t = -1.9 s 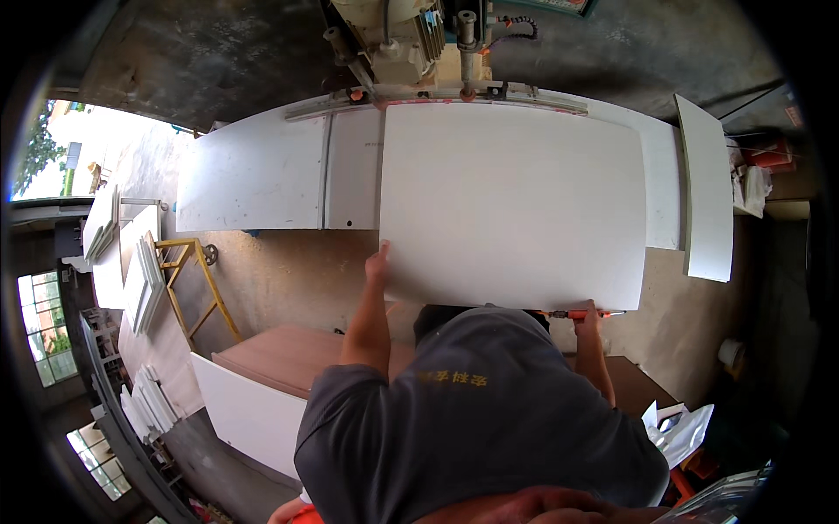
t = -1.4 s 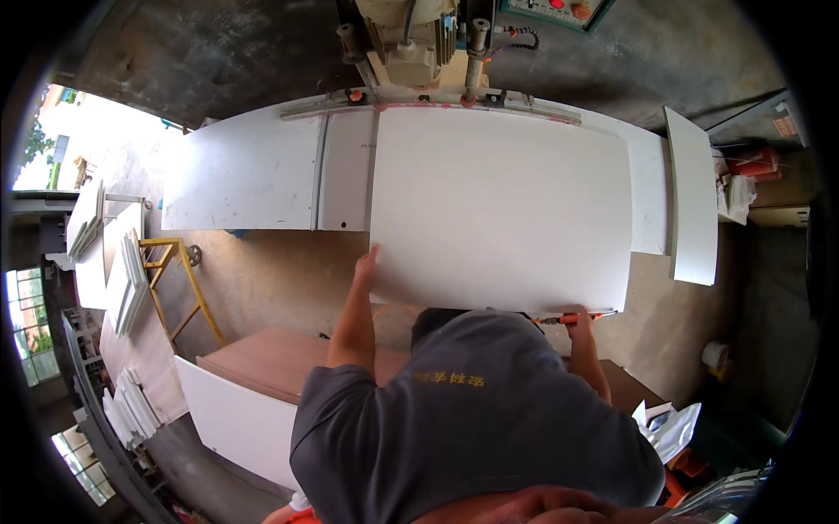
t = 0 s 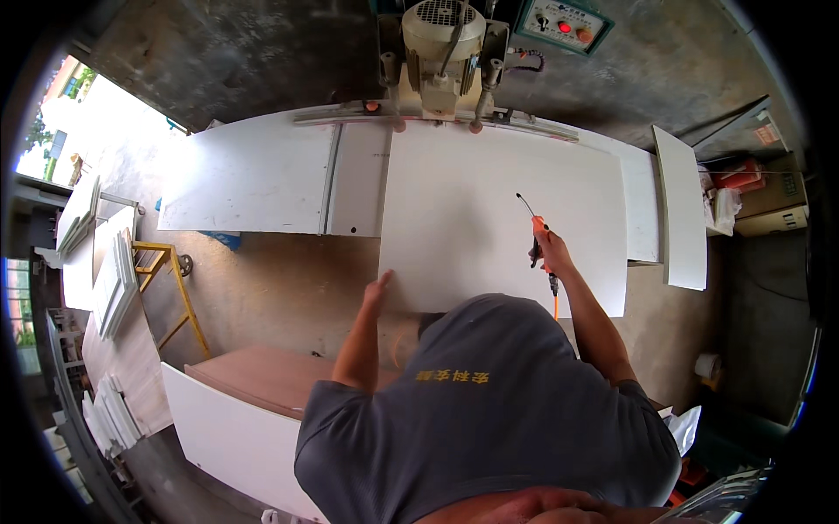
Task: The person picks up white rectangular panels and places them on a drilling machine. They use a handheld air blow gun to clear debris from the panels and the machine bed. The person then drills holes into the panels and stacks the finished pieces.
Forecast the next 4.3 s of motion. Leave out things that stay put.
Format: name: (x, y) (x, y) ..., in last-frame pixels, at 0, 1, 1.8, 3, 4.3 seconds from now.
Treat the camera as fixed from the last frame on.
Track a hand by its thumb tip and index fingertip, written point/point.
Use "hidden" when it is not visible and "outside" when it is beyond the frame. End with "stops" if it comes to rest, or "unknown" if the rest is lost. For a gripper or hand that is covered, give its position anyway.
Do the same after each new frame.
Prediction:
large plain white panel: (506, 216) (503, 220) (498, 211) (378, 229) (363, 212)
orange air blow gun: (540, 233) (566, 259) (429, 165) (509, 309) (488, 284)
left hand: (387, 272)/(389, 286) (369, 302)/(388, 296) (400, 269)/(404, 277) (255, 292)/(254, 301) (278, 287)/(289, 287)
right hand: (538, 230)/(537, 241) (567, 252)/(571, 265) (426, 167)/(436, 180) (496, 309)/(496, 313) (477, 283)/(482, 289)

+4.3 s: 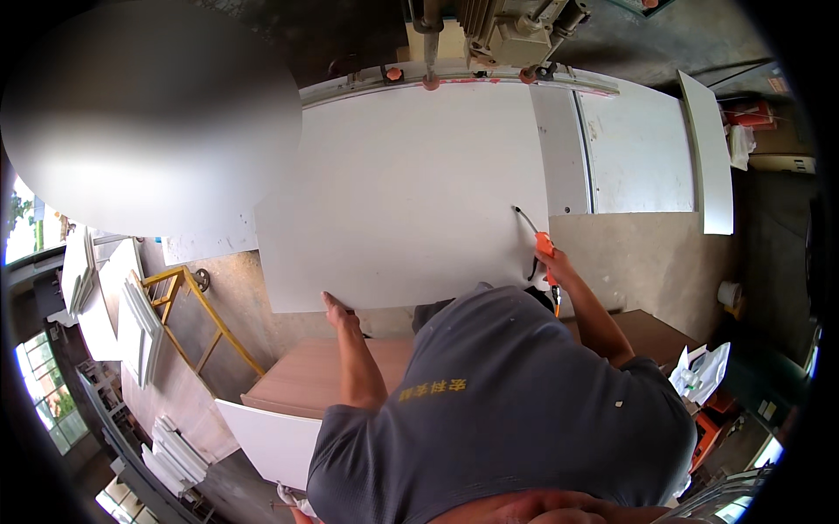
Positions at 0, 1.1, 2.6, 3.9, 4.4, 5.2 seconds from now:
orange air blow gun: (545, 250) (556, 236) (552, 215) (475, 155) (401, 242) (341, 141)
left hand: (322, 293)/(331, 287) (321, 293)/(331, 284) (398, 297)/(402, 281) (301, 297)/(314, 288) stops
right hand: (535, 252)/(538, 254) (548, 241)/(549, 246) (553, 218)/(553, 223) (472, 161)/(476, 167) (401, 257)/(406, 244) (342, 148)/(352, 153)

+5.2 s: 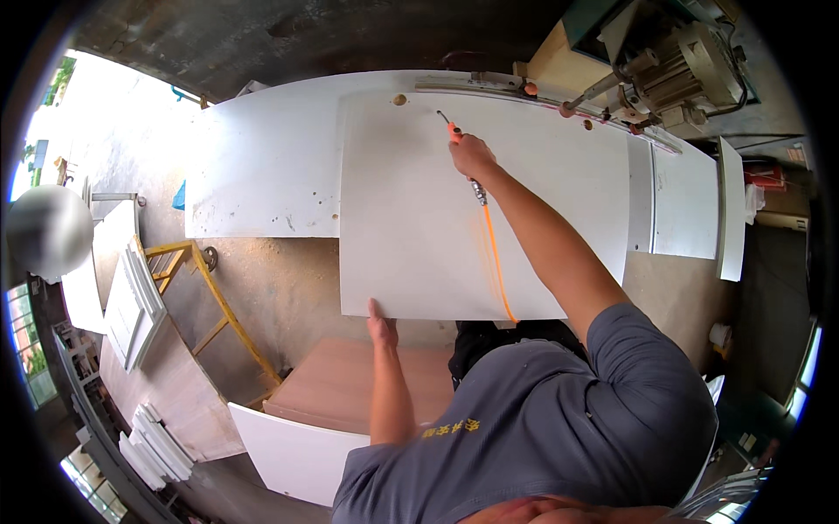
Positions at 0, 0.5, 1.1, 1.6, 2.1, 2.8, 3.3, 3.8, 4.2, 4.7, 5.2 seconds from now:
large plain white panel: (488, 199) (490, 209) (525, 260) (466, 382) (372, 477) (365, 478) (351, 482) (327, 479) (298, 479) stops
orange air blow gun: (458, 136) (637, 266) (642, 239) (628, 224) (478, 208) (242, 365) (238, 390) (241, 391) (158, 338) (142, 276) (158, 214)
left hand: (369, 300)/(377, 293) (408, 297)/(417, 287) (448, 322)/(448, 312) (444, 407)/(435, 398) (432, 451)/(415, 443) (480, 422)/(470, 422) (428, 399)/(425, 397) (423, 416)/(422, 410) (322, 405)/(318, 397) (238, 392)/(242, 383) (236, 368)/(242, 348)
right hand: (460, 144)/(464, 152) (631, 281)/(635, 288) (644, 225)/(633, 221) (625, 207)/(610, 202) (448, 195)/(434, 192) (239, 379)/(250, 357) (243, 402)/(244, 383) (244, 399)/(245, 383) (161, 343)/(168, 342) (142, 280)/(148, 277) (151, 215)/(159, 216)

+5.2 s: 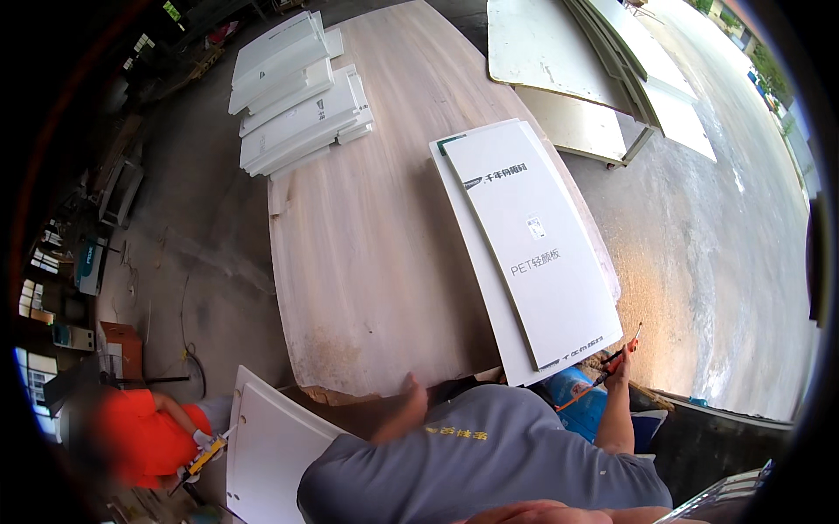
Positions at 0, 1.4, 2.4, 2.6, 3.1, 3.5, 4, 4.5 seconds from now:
orange air blow gun: (620, 356) (615, 321) (601, 303) (593, 307) (565, 327) (509, 346) (538, 259) (588, 242)
yellow cart with wooden top: (393, 183) (390, 182) (374, 221) (363, 219) (320, 172) (315, 99) stops
left hand: (411, 368)/(432, 379) (389, 374)/(410, 383) (359, 364)/(367, 371) (347, 357)/(353, 366) (307, 334)/(298, 346) (380, 399)/(357, 394) (501, 358)/(492, 356) (390, 238)/(378, 249)
right hand: (626, 345)/(618, 348) (610, 320)/(595, 318) (597, 310)/(596, 304) (590, 316)/(585, 310) (565, 335)/(550, 326) (505, 358)/(486, 348) (554, 267)/(543, 253) (589, 246)/(586, 246)

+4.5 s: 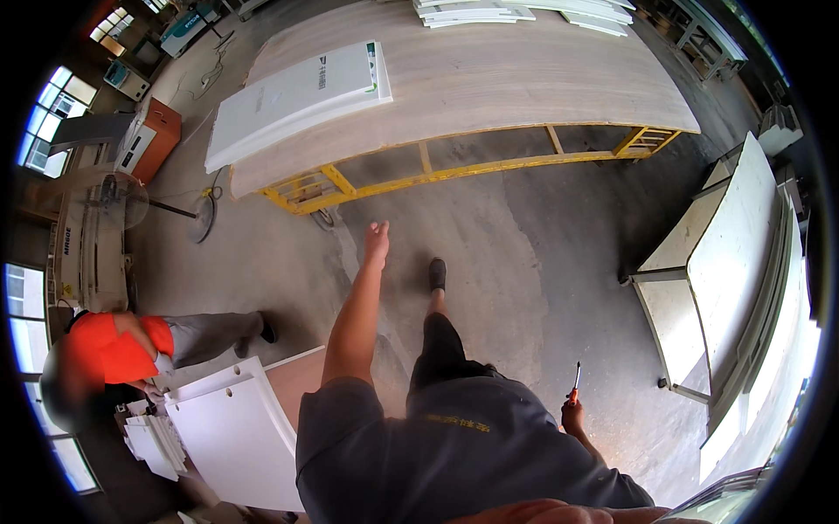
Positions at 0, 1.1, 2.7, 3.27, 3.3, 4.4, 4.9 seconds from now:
orange air blow gun: (573, 398) (614, 230) (637, 160) (604, 194) (602, 197) (537, 258) (479, 303)
yellow cart with wooden top: (459, 79) (459, 79) (497, 87) (494, 98) (493, 100) (468, 141) (453, 168)
left hand: (393, 219)/(384, 221) (428, 152)/(428, 159) (545, 139)/(544, 147) (534, 177)/(533, 185) (539, 182)/(537, 190) (483, 244)/(485, 250) (425, 280)/(429, 287)
right hand: (568, 402)/(569, 399) (602, 233)/(612, 233) (631, 162)/(631, 172) (598, 197)/(599, 205) (597, 199)/(598, 207) (528, 264)/(527, 268) (474, 311)/(474, 315)

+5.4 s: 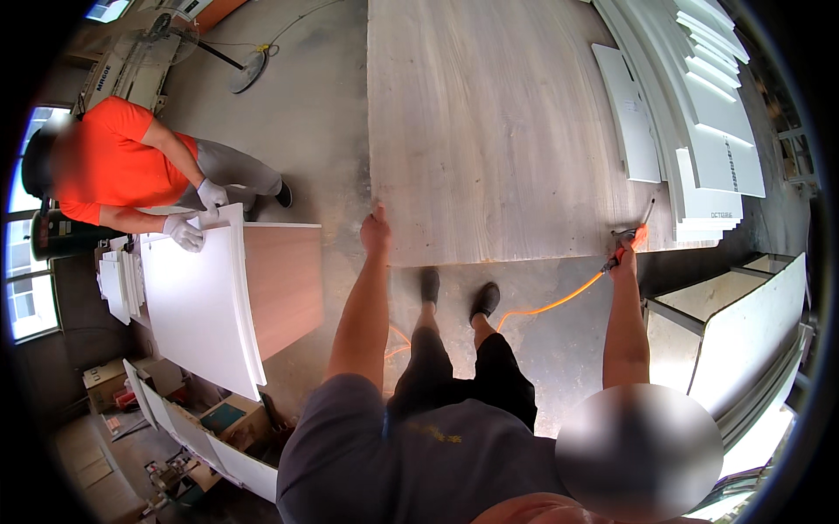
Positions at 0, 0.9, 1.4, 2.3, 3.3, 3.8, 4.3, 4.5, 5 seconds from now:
orange air blow gun: (633, 241) (590, 267) (561, 249) (507, 254) hidden hidden hidden hidden hidden
yellow cart with wooden top: (524, 85) (440, 87) (375, 74) (324, 73) outside outside outside outside hidden
left hand: (381, 203)/(379, 221) (315, 226)/(313, 236) (306, 232)/(285, 215) (269, 249)/(259, 221) unknown
right hand: (619, 237)/(619, 244) (579, 265)/(576, 267) (544, 246)/(541, 251) (485, 250)/(481, 259) unknown

